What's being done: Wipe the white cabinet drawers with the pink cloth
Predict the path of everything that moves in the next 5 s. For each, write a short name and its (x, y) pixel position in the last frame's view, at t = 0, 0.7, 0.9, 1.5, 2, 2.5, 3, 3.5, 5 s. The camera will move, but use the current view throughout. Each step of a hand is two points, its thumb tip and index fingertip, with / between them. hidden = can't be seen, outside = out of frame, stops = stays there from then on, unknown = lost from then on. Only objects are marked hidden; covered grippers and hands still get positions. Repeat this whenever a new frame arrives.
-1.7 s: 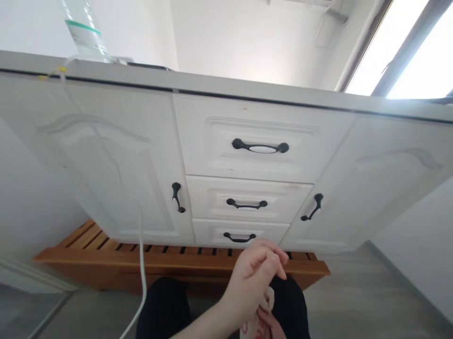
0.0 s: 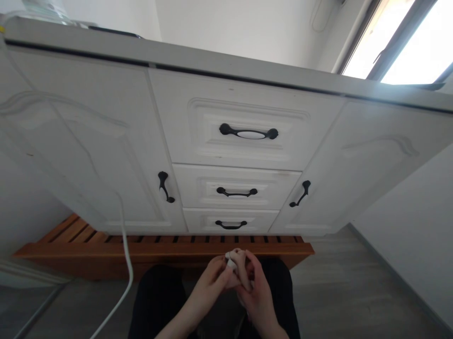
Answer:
pink cloth with red lettering: (238, 268) (227, 284) (229, 286) (228, 283) (225, 273) (217, 270) (219, 259) (225, 272) (237, 297)
left hand: (230, 266)/(234, 269) (217, 285)/(225, 291) (215, 283)/(223, 289) (214, 275)/(226, 273) (211, 272)/(222, 258) (213, 268)/(216, 251) (213, 257)/(207, 246) (221, 267)/(223, 261) (224, 288)/(227, 265)
right hand: (235, 283)/(243, 254) (234, 277)/(242, 278) (241, 279)/(239, 274) (246, 281)/(236, 271) (243, 275)/(235, 256) (225, 287)/(218, 282) (221, 288)/(214, 278) (224, 286)/(219, 272) (245, 270)/(241, 250)

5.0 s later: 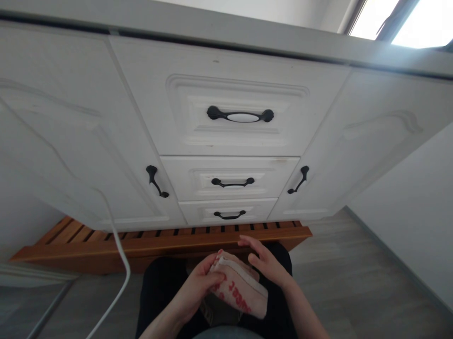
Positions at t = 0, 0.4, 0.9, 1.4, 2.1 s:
pink cloth with red lettering: (238, 284) (230, 273) (234, 271) (233, 273) (235, 283)
left hand: (224, 278)/(227, 255) (214, 266)/(214, 250) (217, 264)/(214, 258) (217, 273)/(220, 257) (223, 293)/(228, 276)
right hand: (245, 259)/(240, 239) (253, 282)/(238, 262) (245, 272)/(240, 251) (261, 265)/(245, 252) (259, 268)/(253, 265)

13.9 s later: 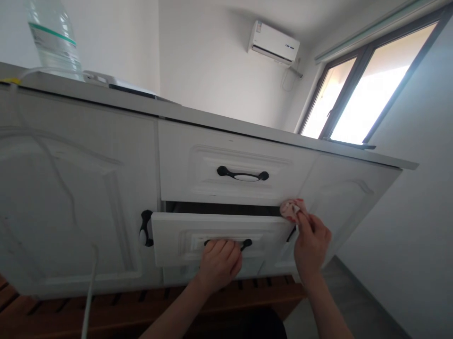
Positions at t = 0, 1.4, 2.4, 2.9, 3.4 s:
pink cloth with red lettering: (292, 211) (251, 214) (145, 226) (250, 226) (197, 297)
white drawer with black handle: (226, 241) (228, 231) stops
right hand: (302, 226)/(297, 215) (257, 217)/(251, 212) (152, 232)/(142, 228) (263, 230)/(254, 226) (220, 278)/(204, 282)

